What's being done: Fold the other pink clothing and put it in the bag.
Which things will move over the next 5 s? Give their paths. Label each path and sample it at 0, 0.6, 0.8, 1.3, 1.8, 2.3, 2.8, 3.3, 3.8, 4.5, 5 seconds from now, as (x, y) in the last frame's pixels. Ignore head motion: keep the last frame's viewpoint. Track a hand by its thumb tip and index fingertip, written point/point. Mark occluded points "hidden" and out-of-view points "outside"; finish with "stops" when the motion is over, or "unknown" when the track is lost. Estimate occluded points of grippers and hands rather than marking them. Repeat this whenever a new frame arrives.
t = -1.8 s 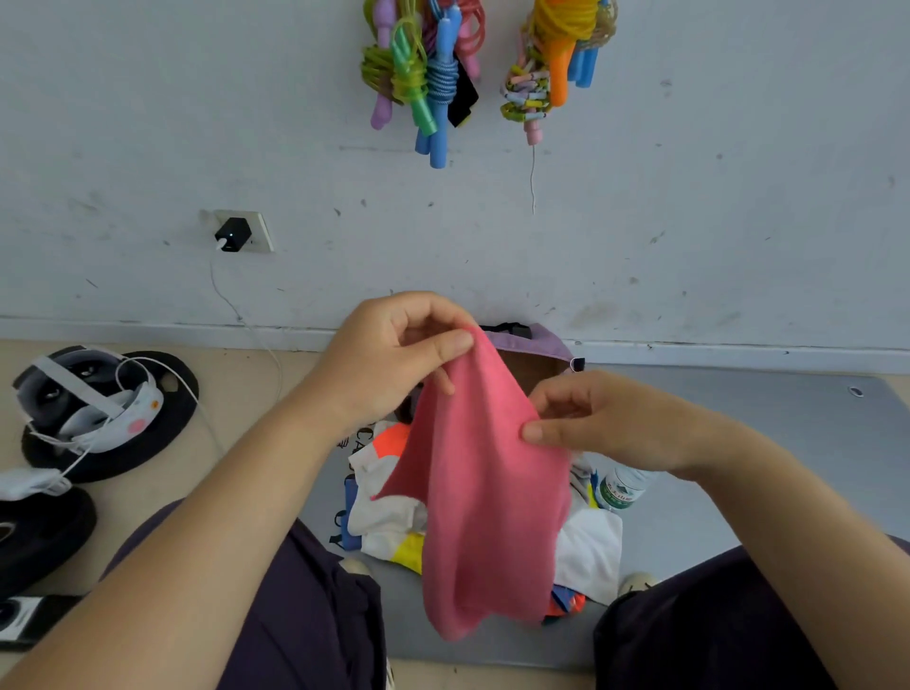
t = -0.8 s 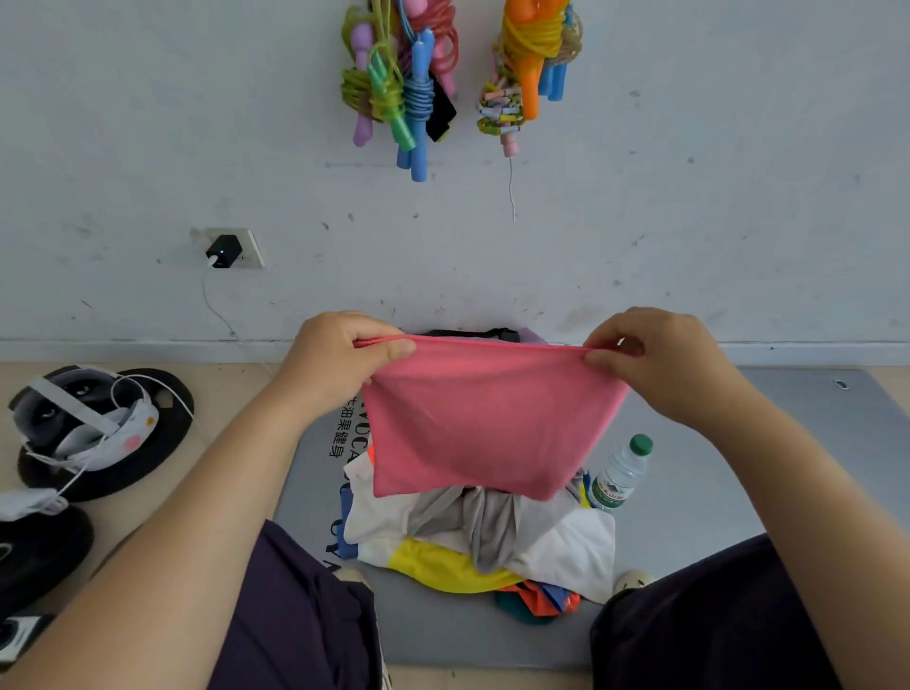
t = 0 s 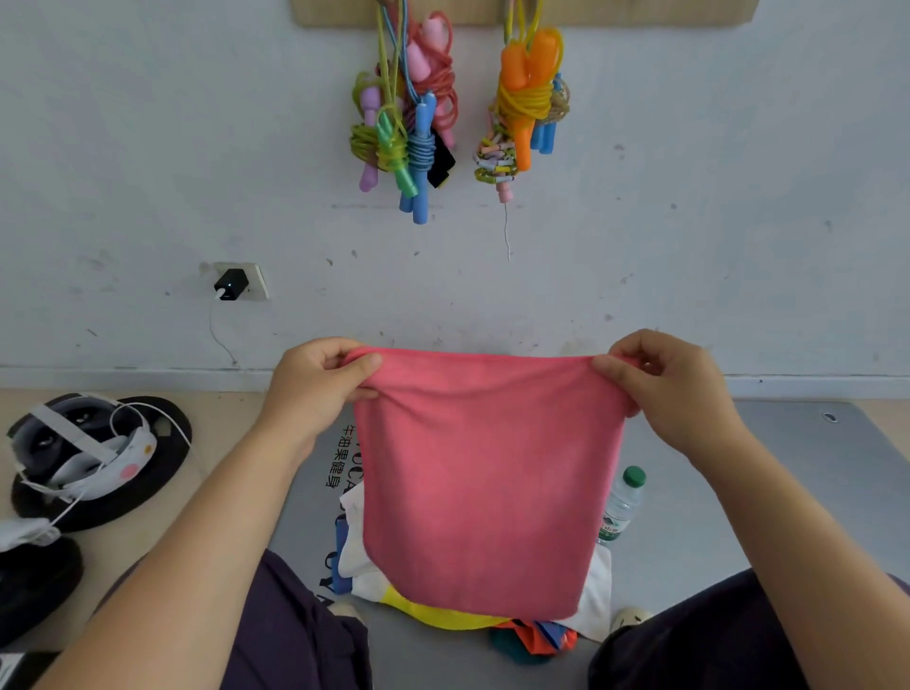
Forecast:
pink cloth: (486, 477) (467, 486) (483, 527) (497, 478) (495, 469) (505, 447) (498, 452) (493, 411) (492, 432) (497, 427) (499, 421)
left hand: (380, 357)/(380, 357) (464, 392)/(472, 393) (482, 396)/(494, 395) (492, 394)/(507, 388) (436, 384)/(446, 378) (435, 367)/(448, 367) (436, 338)/(475, 362) (448, 365)/(460, 376) (452, 374)/(460, 347) (451, 373)/(437, 386) (463, 390)/(482, 380)
right hand: (595, 359)/(608, 370) (501, 432)/(484, 423) (496, 416)/(489, 412) (500, 398)/(513, 403) (563, 397)/(565, 400) (558, 403)/(556, 373) (568, 346)/(572, 365) (546, 371)/(530, 359) (542, 370)/(538, 354) (553, 365)/(555, 382) (554, 354)/(541, 343)

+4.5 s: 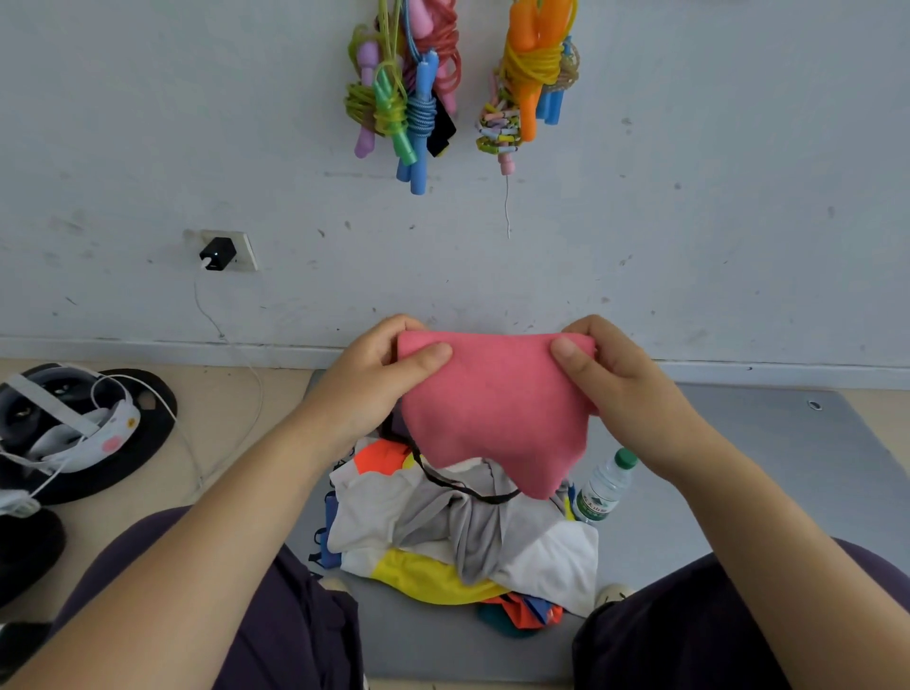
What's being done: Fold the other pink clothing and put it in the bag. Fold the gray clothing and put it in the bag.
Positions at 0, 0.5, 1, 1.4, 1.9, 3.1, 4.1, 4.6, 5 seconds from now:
pink cloth: (498, 403) (501, 396) (504, 398) (502, 398) (489, 303) (450, 395) (457, 381) stops
gray cloth: (469, 522) (469, 522) (469, 522) (469, 522) (469, 522) (469, 522) (491, 530) (485, 474) (541, 433)
purple duffel bag: (398, 424) (398, 424) (398, 424) (398, 424) (398, 424) (462, 369) (462, 378) stops
left hand: (451, 346)/(435, 360) (463, 365)/(482, 355) (473, 399)/(458, 339) (452, 354)/(440, 353) (474, 288)/(473, 273) (436, 402)/(425, 390) (468, 503)/(460, 492) (487, 424)/(497, 400) (545, 292)/(540, 311)
right hand: (556, 341)/(557, 359) (560, 328)/(545, 318) (534, 397)/(531, 342) (545, 360)/(556, 386) (508, 286)/(538, 256) (445, 387)/(461, 389) (509, 515)/(520, 528) (496, 423)/(499, 433) (582, 287)/(575, 306)

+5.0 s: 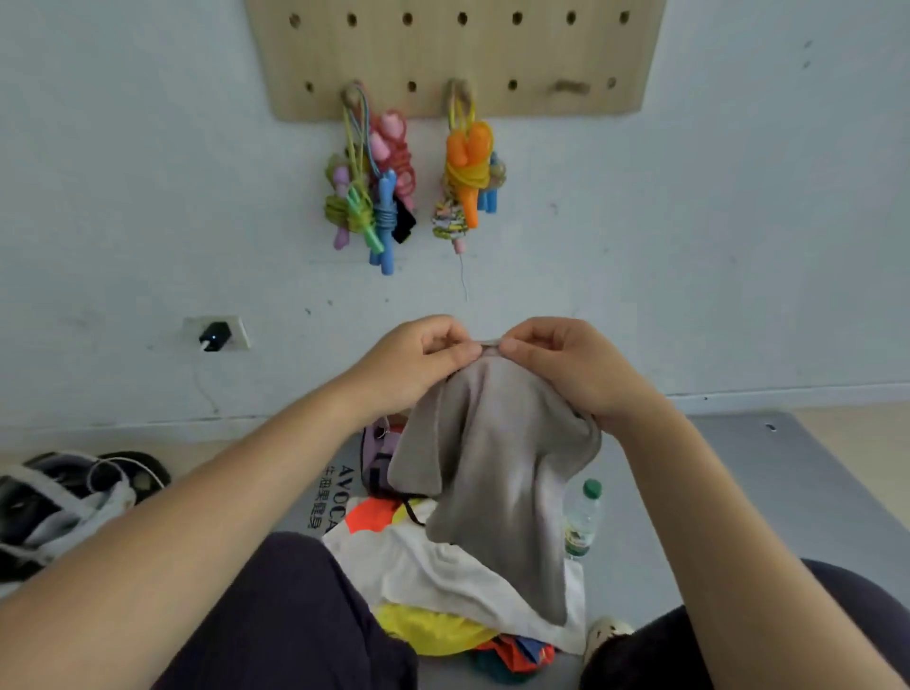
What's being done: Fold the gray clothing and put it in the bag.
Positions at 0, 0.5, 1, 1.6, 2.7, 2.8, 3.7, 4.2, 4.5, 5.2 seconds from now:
gray cloth: (498, 462) (468, 504) (479, 446) (486, 472) (432, 509) (446, 524) (449, 510) (446, 538) (429, 533) (472, 519)
left hand: (476, 347)/(475, 362) (437, 389)/(426, 391) (396, 373)/(407, 404) (389, 431)/(388, 437) (417, 407)/(406, 394) (465, 465)/(461, 434) (397, 436)/(397, 428) (409, 434)/(405, 435) (416, 430)/(420, 433) (447, 431)/(460, 429)
right hand: (501, 342)/(498, 356) (498, 372)/(500, 385) (497, 343)/(497, 358) (530, 394)/(533, 403) (459, 487)/(457, 495) (460, 468)/(455, 475) (489, 445)/(489, 438) (483, 455)/(483, 450) (459, 490)/(467, 494) (457, 432)/(470, 429)

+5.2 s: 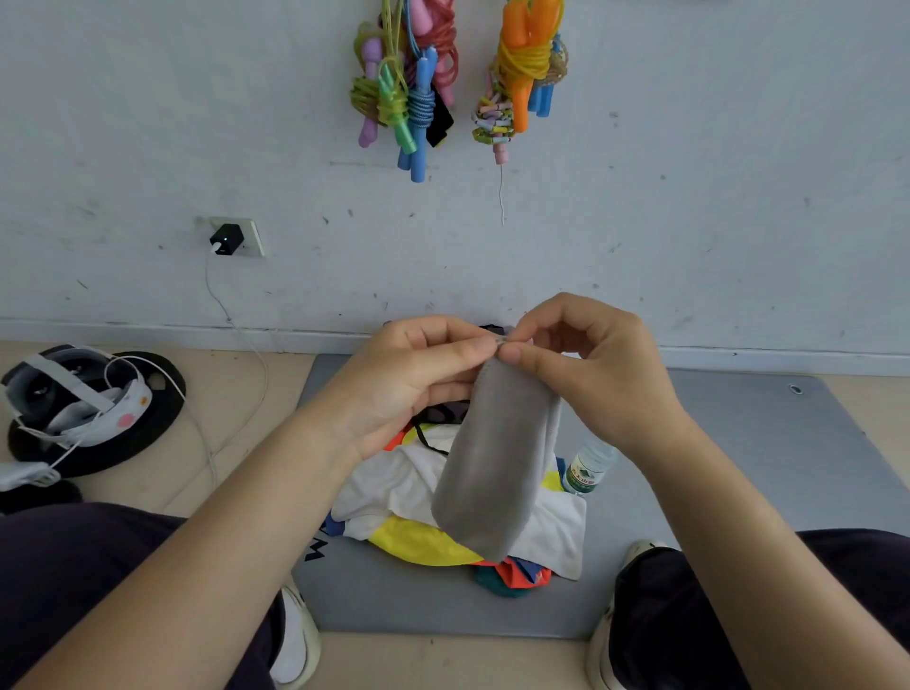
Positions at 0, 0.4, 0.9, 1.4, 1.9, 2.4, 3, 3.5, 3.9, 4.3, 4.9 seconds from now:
gray cloth: (498, 448) (467, 468) (465, 433) (489, 431) (465, 417) (479, 429) (476, 391) (442, 460) (479, 456) (477, 452) (499, 394)
left hand: (492, 348)/(506, 349) (498, 372)/(500, 365) (375, 315)/(376, 317) (432, 352)/(425, 354) (392, 365)/(388, 369) (389, 360)/(397, 360) (362, 337)/(358, 356) (444, 360)/(442, 360) (466, 359)/(483, 364) (487, 368)/(478, 351) (436, 360)/(442, 355)
right hand: (500, 352)/(517, 350) (501, 377)/(513, 362) (532, 371)/(533, 383) (539, 360)/(540, 367) (570, 385)/(559, 383) (575, 354)/(585, 372) (589, 341)/(595, 357) (497, 411)/(482, 393) (486, 375)/(490, 377) (503, 381)/(515, 377) (553, 356)/(571, 357)

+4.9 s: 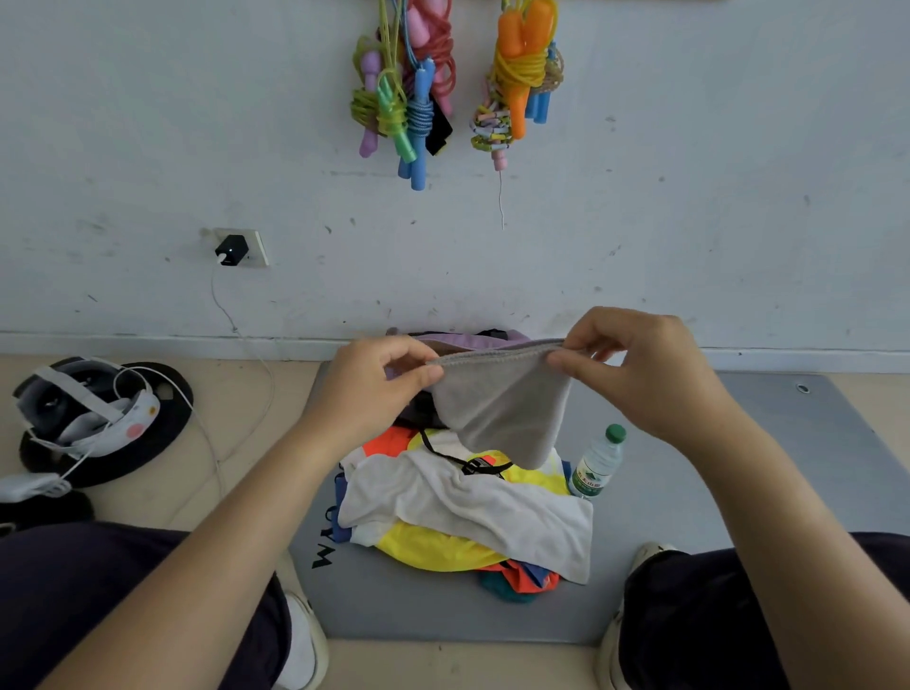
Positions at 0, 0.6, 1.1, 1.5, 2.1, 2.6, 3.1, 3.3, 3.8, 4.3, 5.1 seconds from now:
gray cloth: (500, 398) (490, 432) (471, 402) (480, 398) (479, 408) (490, 434) (477, 414) (483, 409) (474, 414) (467, 320) (487, 381)
left hand: (438, 365)/(444, 361) (424, 310)/(438, 325) (440, 363)/(451, 346) (442, 344)/(451, 324) (440, 366)/(442, 332) (445, 346)/(449, 341) (444, 355)/(442, 351) (471, 412)/(460, 353) (444, 368)/(412, 378) (460, 316)/(468, 320) (456, 389)/(444, 369)
right hand: (554, 359)/(571, 360) (540, 327)/(559, 351) (536, 363)/(511, 358) (534, 343)/(517, 315) (535, 370)/(532, 347) (556, 317)/(554, 349) (530, 370)/(544, 301) (505, 429)/(511, 371) (519, 370)/(506, 390) (491, 320)/(510, 313) (501, 391)/(512, 383)

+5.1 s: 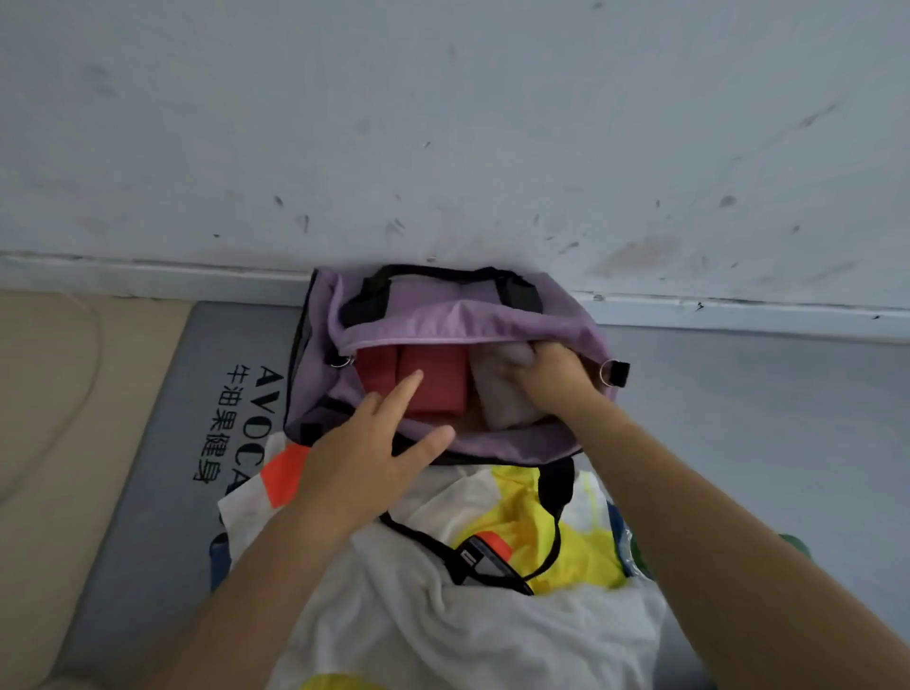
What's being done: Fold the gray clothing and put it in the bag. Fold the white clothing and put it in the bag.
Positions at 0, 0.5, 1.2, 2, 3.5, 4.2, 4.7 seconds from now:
pink cloth: (435, 378) (435, 378) (435, 378) (417, 349) hidden hidden hidden
purple duffel bag: (452, 363) (455, 356) (475, 346) (446, 346) hidden hidden hidden
left hand: (444, 432)/(418, 367) (477, 364)/(440, 322) (429, 296)/(400, 284) (423, 386)/(394, 286) unknown
right hand: (519, 388)/(537, 370) (474, 363)/(500, 346) (522, 277)/(527, 295) (422, 354)/(443, 316) unknown

